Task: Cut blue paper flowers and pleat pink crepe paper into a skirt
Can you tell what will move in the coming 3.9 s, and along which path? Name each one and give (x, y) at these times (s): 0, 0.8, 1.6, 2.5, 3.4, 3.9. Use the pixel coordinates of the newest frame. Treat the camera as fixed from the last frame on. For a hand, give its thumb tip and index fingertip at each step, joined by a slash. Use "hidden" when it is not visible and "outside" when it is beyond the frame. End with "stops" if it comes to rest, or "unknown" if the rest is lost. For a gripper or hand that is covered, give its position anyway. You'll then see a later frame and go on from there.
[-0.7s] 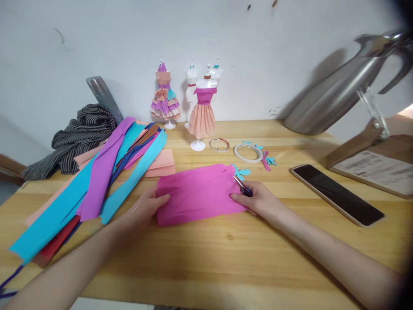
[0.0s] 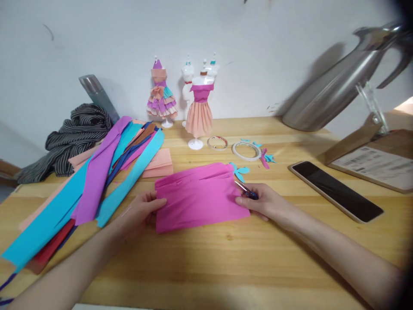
pink crepe paper sheet: (199, 197) (199, 204) (194, 203) (194, 201) (200, 206) (200, 209)
blue-handled thread snips: (247, 190) (249, 192) (243, 254) (244, 258) (240, 202) (240, 196)
left hand: (171, 201)/(170, 202) (174, 209)/(166, 217) (165, 210)/(164, 215) (189, 273)/(201, 239) (166, 208)/(168, 211) (171, 219)/(171, 209)
right hand: (230, 199)/(245, 204) (232, 201)/(249, 205) (229, 245)/(213, 240) (228, 245)/(215, 240) (231, 200)/(223, 197) (230, 196)/(235, 203)

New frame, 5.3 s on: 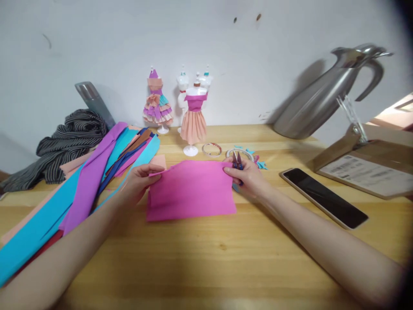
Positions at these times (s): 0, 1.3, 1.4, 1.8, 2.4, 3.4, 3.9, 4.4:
right hand: (222, 170)/(226, 165) (222, 171)/(222, 163) (222, 172)/(221, 163) (223, 171)/(223, 174) (223, 171)/(226, 175) (226, 167)/(233, 172) stops

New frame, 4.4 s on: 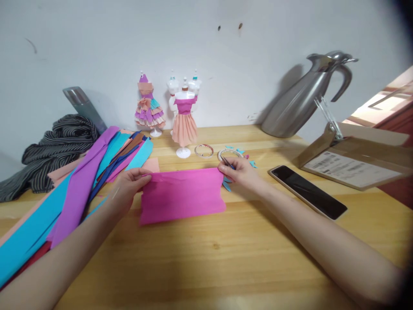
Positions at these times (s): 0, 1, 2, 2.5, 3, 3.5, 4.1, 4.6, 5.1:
left hand: (155, 176)/(154, 177) (152, 172)/(148, 177) (153, 171)/(148, 177) (153, 172)/(149, 179) (155, 173)/(151, 179) (153, 172)/(151, 181) (170, 167)/(172, 163) (203, 172)/(204, 174) (195, 169)/(194, 175)

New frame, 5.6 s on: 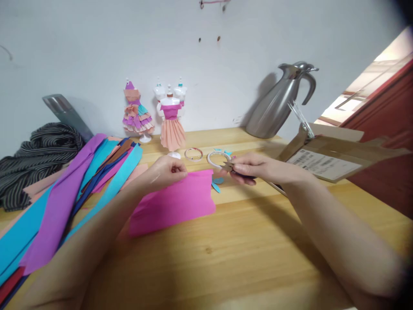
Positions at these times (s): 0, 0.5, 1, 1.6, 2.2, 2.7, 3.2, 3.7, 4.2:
blue-handled thread snips: (234, 171) (227, 174) (225, 176) (221, 177) (221, 177) (224, 176) (220, 176) stops
right hand: (229, 169)/(233, 181) (218, 169)/(226, 187) (216, 169)/(225, 188) (215, 172)/(229, 190) (215, 173)/(228, 190) (217, 170)/(228, 188) (214, 172)/(228, 189) (215, 176)/(227, 191) (216, 175)/(230, 189)

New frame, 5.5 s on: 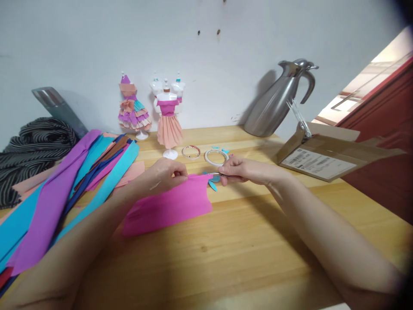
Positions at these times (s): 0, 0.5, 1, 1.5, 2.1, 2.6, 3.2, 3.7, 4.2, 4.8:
blue-handled thread snips: (219, 174) (214, 178) (212, 182) (212, 180) (210, 181) (208, 181) (209, 181) (211, 180) (215, 169) (215, 165)
left hand: (182, 176)/(181, 183) (182, 178)/(183, 185) (183, 180)/(182, 188) (186, 181)/(182, 190) (187, 181)/(182, 189) (188, 181)/(184, 190) (188, 182)/(185, 191) (187, 181)/(184, 189) (182, 176)/(182, 184) (183, 177)/(183, 183)
right hand: (214, 170)/(226, 186) (209, 175)/(222, 191) (208, 179)/(223, 193) (207, 178)/(220, 193) (207, 180)/(222, 193) (205, 181)/(216, 195) (205, 179)/(216, 195) (208, 179)/(218, 193) (206, 180)/(203, 170) (203, 172)/(205, 174)

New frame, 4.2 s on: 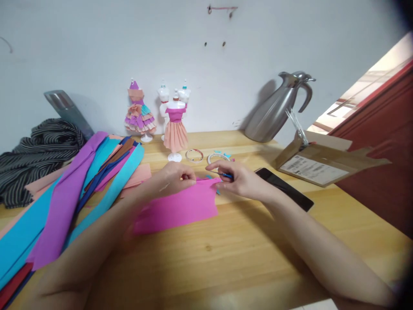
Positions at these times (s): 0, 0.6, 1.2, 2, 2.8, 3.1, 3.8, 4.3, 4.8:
pink crepe paper sheet: (180, 206) (180, 206) (180, 208) (177, 202) (176, 206) (162, 196) (161, 208) (163, 201) (167, 200)
blue-handled thread snips: (221, 174) (222, 171) (216, 177) (211, 179) (212, 185) (210, 190) (204, 196) (202, 202) (214, 207)
left hand: (190, 180)/(190, 187) (190, 180)/(191, 187) (194, 183)/(195, 188) (171, 174)/(174, 176) (138, 212)/(144, 211) (128, 172)/(137, 167) (149, 168)/(149, 166) (191, 195)/(184, 206) (198, 197)/(195, 204)
right hand: (213, 184)/(209, 174) (210, 177)/(211, 179) (206, 186)/(215, 190) (203, 188)/(214, 190) (204, 195)/(216, 196) (198, 200)/(204, 204) (193, 202)/(200, 207) (186, 209)/(196, 212) (207, 192)/(202, 210)

